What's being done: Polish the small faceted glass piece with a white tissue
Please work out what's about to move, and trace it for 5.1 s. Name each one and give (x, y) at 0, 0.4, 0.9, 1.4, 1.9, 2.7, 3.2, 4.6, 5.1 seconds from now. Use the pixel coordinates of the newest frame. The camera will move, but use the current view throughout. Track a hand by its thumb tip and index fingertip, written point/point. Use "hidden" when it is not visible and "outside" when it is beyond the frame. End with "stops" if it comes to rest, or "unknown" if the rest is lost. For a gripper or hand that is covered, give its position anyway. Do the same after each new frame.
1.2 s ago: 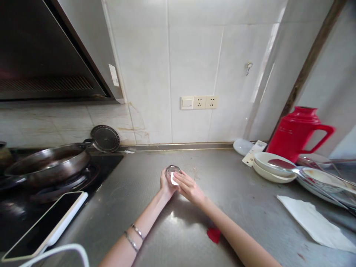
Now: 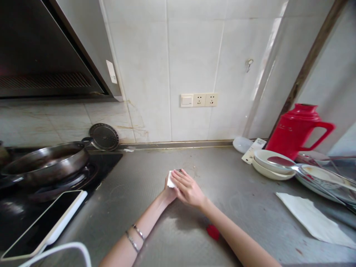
small folded white tissue: (171, 179) (173, 182) (176, 175) (181, 174) (181, 176) (182, 173) (176, 182) (176, 177) (177, 186)
right hand: (176, 188)/(169, 178) (174, 191)/(170, 179) (181, 183)/(173, 176) (185, 181)/(178, 174) (186, 182)/(179, 177) (185, 180)/(178, 174) (179, 190)/(172, 183) (183, 182)/(174, 176) (184, 190)/(176, 185)

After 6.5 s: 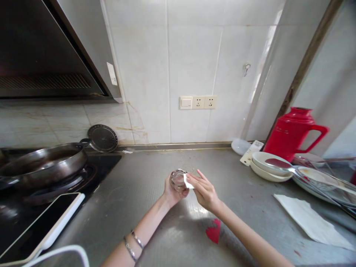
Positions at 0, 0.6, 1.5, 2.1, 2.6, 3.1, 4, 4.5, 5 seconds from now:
small faceted glass piece: (179, 180) (184, 183) (179, 177) (182, 177) (184, 180) (183, 177) (187, 178) (183, 174) (187, 176)
small folded white tissue: (188, 181) (189, 172) (193, 164) (190, 174) hidden hidden hidden hidden hidden
left hand: (176, 172)/(185, 177) (175, 168)/(190, 179) (180, 169)/(179, 166) (187, 186)/(178, 162) (188, 190)/(181, 164) (189, 186)/(176, 163) (191, 190)/(179, 165) (189, 185)/(177, 164) (191, 185)/(183, 167)
right hand: (195, 186)/(186, 180) (190, 175)/(184, 172) (194, 163)/(192, 164) (192, 163)/(188, 171) (186, 166)/(180, 170) (188, 167)/(181, 168) (192, 165)/(185, 167) (190, 167)/(185, 164) (194, 164)/(186, 166)

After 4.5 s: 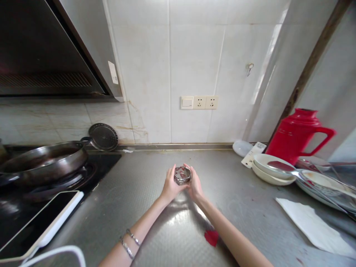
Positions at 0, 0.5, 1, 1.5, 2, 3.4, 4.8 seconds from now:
small faceted glass piece: (182, 175) (186, 176) (181, 175) (189, 179) (183, 176) (185, 176) (189, 179)
left hand: (188, 186)/(177, 165) (190, 186)/(182, 167) (186, 180)/(176, 169) (193, 187)/(186, 172) (188, 184)/(180, 169) (190, 185)/(182, 169) (193, 188)/(187, 171)
right hand: (190, 167)/(184, 165) (193, 165)/(185, 166) (189, 169)/(183, 169) (197, 167)/(189, 168) (191, 169)/(185, 169) (194, 167)/(186, 169) (196, 165)/(188, 169)

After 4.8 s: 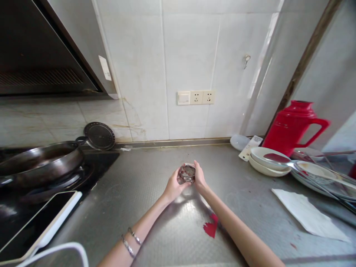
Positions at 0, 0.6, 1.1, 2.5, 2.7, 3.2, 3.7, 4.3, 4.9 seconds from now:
left hand: (191, 183)/(185, 167) (189, 181)/(175, 166) (191, 185)/(182, 166) (190, 184)/(182, 167) (191, 186)/(184, 169) (189, 182)/(178, 167) (189, 181)/(177, 167) (191, 184)/(182, 166) (190, 184)/(177, 166)
right hand: (194, 161)/(186, 165) (187, 165)/(181, 165) (193, 161)/(185, 164) (195, 161)/(186, 163) (194, 161)/(185, 165) (191, 163)/(185, 164) (189, 167)/(185, 166) (195, 164)/(187, 166) (190, 166)/(185, 167)

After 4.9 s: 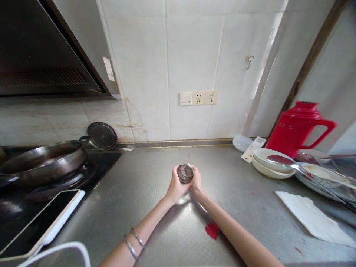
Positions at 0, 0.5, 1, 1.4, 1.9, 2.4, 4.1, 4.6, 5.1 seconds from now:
small faceted glass piece: (185, 174) (185, 175) (179, 171) (187, 171) (185, 174) (178, 169) (184, 172) (182, 173) (186, 175)
left hand: (192, 185)/(180, 166) (191, 187)/(183, 167) (187, 178)/(174, 164) (189, 182)/(183, 165) (191, 184)/(182, 167) (185, 176)/(173, 164) (188, 184)/(180, 168) (189, 181)/(176, 164) (190, 187)/(183, 166)

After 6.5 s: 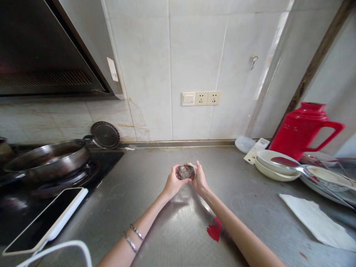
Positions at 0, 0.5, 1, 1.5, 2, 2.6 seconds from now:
left hand: (191, 181)/(181, 166) (187, 178)/(175, 159) (189, 176)/(178, 160) (196, 187)/(184, 163) (193, 183)/(185, 165) (186, 177)/(174, 163)
right hand: (197, 161)/(188, 166) (190, 165)/(183, 163) (194, 163)/(188, 160) (196, 160)/(188, 160) (196, 159)/(185, 163) (187, 165)/(182, 167)

